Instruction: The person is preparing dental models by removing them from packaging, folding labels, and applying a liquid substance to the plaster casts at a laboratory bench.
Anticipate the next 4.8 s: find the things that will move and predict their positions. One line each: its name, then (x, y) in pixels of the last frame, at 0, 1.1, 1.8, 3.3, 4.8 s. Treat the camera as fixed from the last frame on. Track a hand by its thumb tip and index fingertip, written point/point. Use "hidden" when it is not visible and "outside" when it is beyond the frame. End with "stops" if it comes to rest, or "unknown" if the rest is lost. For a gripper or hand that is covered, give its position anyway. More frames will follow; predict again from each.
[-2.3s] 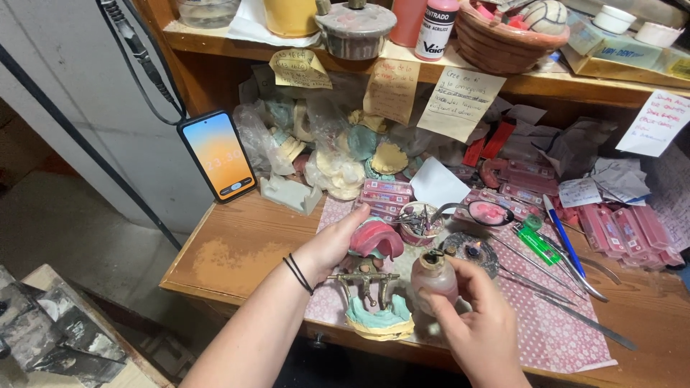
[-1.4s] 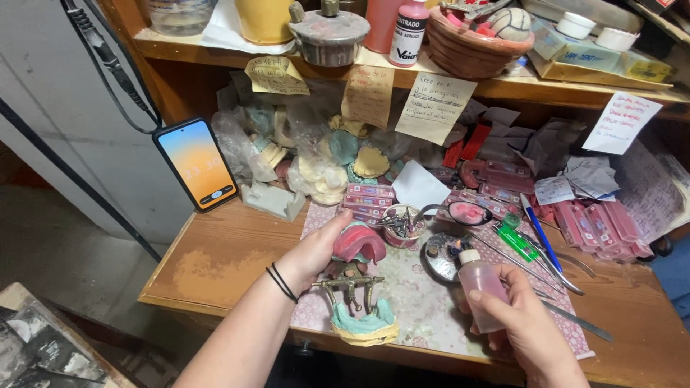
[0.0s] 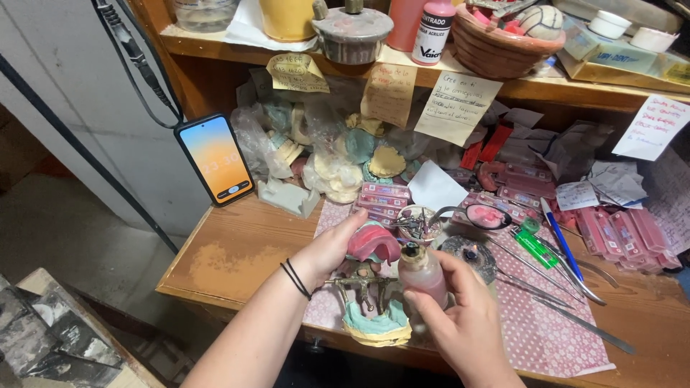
brass articulator with dental casts and pink wax: (373, 282) (373, 284) (374, 284) (398, 298) (412, 287)
plastic alcohol torch bottle with pink liquid: (422, 276) (424, 274) (431, 275) (661, 318) (661, 318)
left hand: (365, 208)/(387, 239) (365, 210)/(370, 218) (366, 210)/(367, 216) (390, 263)/(408, 255) (424, 331)/(414, 251)
right hand: (412, 294)/(430, 256) (414, 293)/(429, 259) (424, 293)/(436, 261) (409, 349)/(433, 274) (446, 334)/(467, 294)

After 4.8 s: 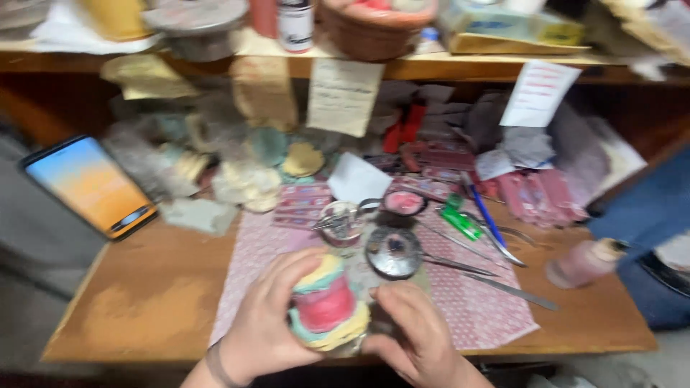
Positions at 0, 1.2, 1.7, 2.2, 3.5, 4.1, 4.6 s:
brass articulator with dental casts and pink wax: (326, 302) (311, 310) (306, 313) (307, 315) (306, 321) stops
thin metal wax carver: (461, 244) (414, 303) (396, 308) (396, 311) hidden (380, 356) (361, 380)
left hand: (345, 345)/(320, 263) (327, 345)/(301, 272) (321, 351)/(301, 275) (317, 352)/(301, 276) (320, 356)/(305, 282) stops
right hand: (374, 338)/(388, 294) (380, 315)/(390, 308) (360, 324)/(375, 320) (357, 329)/(371, 325) (319, 376)/(320, 381) (346, 359)/(356, 355) (330, 366)/(335, 375)

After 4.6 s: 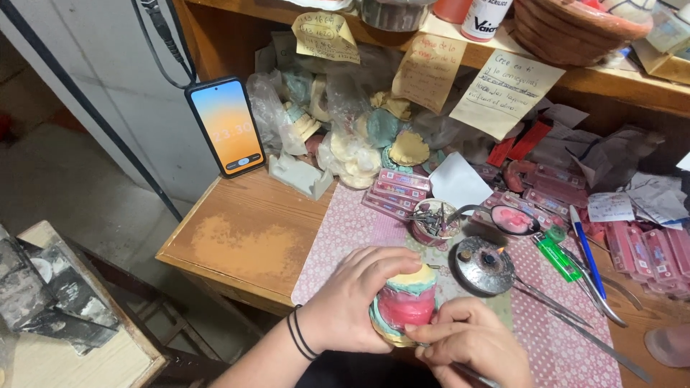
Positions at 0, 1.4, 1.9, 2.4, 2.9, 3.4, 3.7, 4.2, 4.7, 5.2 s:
brass articulator with dental casts and pink wax: (405, 304) (408, 302) (408, 303) (415, 288) (430, 305) (423, 306) (422, 306) (423, 308) (429, 307) (429, 299)
thin metal wax carver: (474, 375) (497, 319) (518, 320) (554, 278) (557, 284) stops
left hand: (413, 342)/(418, 267) (417, 345)/(418, 266) (413, 342)/(416, 266) (419, 335)/(423, 251) (440, 350)/(441, 264) (431, 348)/(439, 266) (416, 348)/(440, 270) (412, 342)/(442, 268) (435, 340)/(447, 270) (429, 332)/(443, 260)
right hand: (427, 351)/(430, 361) (464, 325)/(478, 325) (485, 321)/(501, 323) (586, 302)/(586, 301) (453, 356)/(500, 350) (450, 354)/(491, 366) (455, 356)/(483, 368) (446, 360)/(462, 370) (438, 359)/(451, 360) (425, 345)/(422, 333)

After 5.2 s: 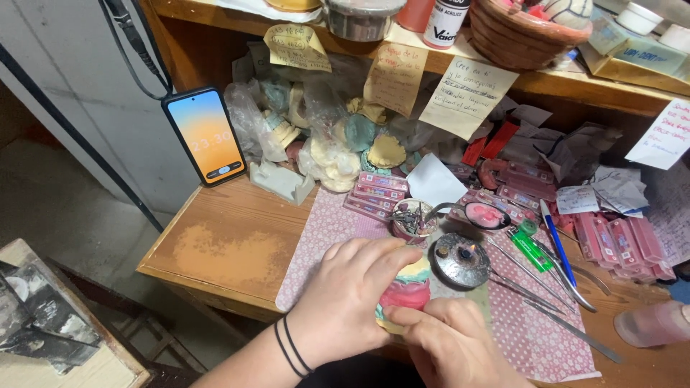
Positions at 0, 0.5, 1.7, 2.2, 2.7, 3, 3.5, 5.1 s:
brass articulator with dental casts and pink wax: (405, 293) (391, 294) (345, 302) (339, 311) (345, 300) (370, 295) (384, 277) (419, 309)
left hand: (406, 324)/(416, 255) (408, 341)/(392, 257) (315, 285)/(312, 257) (305, 297)/(309, 261) (328, 283)/(318, 256) (390, 335)/(348, 257) (402, 308)/(372, 250) (427, 336)/(410, 338)
right hand: (403, 338)/(399, 326) (394, 330)/(419, 272) (378, 373)/(368, 335) (363, 340)/(341, 355) (382, 366)/(371, 329) (386, 344)/(411, 302) (416, 316)/(421, 264) unknown

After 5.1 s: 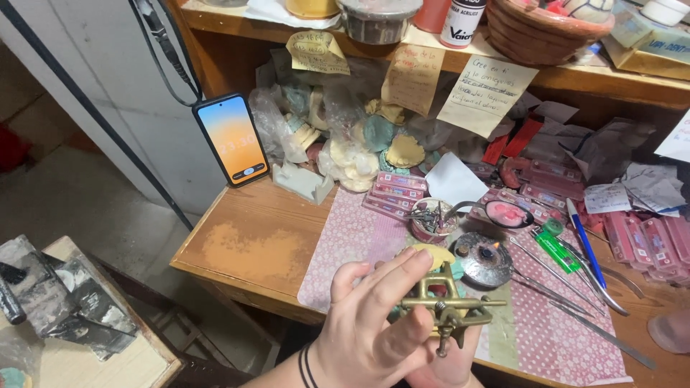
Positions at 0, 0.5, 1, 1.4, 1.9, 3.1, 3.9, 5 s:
brass articulator with dental casts and pink wax: (434, 296) (431, 296) (441, 296) (439, 301) (422, 291) (395, 286) (402, 292) (422, 294)
plastic alcohol torch bottle with pink liquid: (671, 337) (671, 337) (671, 337) (671, 337) (671, 337) (671, 337) (671, 337) (502, 334)
left hand: (444, 326)/(424, 319) (438, 329)/(404, 310) (421, 328)/(385, 261) (442, 337)/(436, 267) (423, 340)/(419, 249) (405, 321)/(395, 259) (392, 319)/(393, 262) (400, 324)/(428, 260)

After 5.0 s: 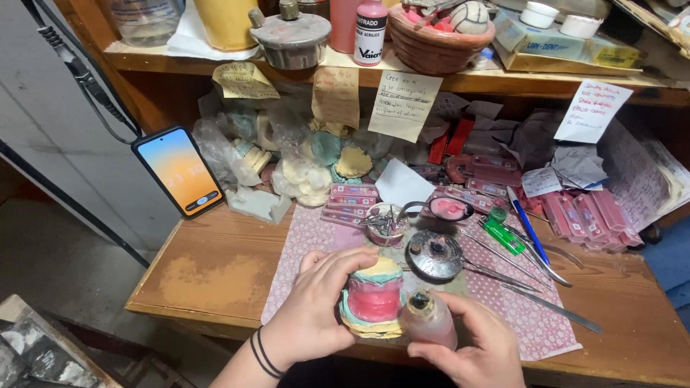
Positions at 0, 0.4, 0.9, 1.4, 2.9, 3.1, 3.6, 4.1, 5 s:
brass articulator with dental casts and pink wax: (374, 296) (374, 298) (374, 300) (367, 300) (390, 335) (391, 336) (370, 301) (356, 268) (357, 259)
plastic alcohol torch bottle with pink liquid: (428, 322) (429, 322) (436, 318) (574, 295) (634, 282) stops
small green burner cap: (497, 216) (497, 216) (497, 216) (497, 216) (497, 216) (497, 216) (497, 216) (481, 226) (448, 249)
left hand: (358, 330)/(375, 263) (352, 330)/(375, 266) (361, 331)/(372, 266) (364, 341)/(357, 264) (388, 352)/(389, 313) (392, 368)/(383, 308) (356, 337)/(361, 272) (344, 286)/(347, 249) (358, 286)/(352, 246)
right hand: (408, 351)/(433, 296) (410, 348)/(428, 297) (421, 340)/(437, 298) (549, 299)/(577, 275) (414, 346)/(396, 297) (414, 341)/(397, 298) (446, 302)/(443, 264) (518, 225)/(499, 213) (441, 261)/(453, 255)

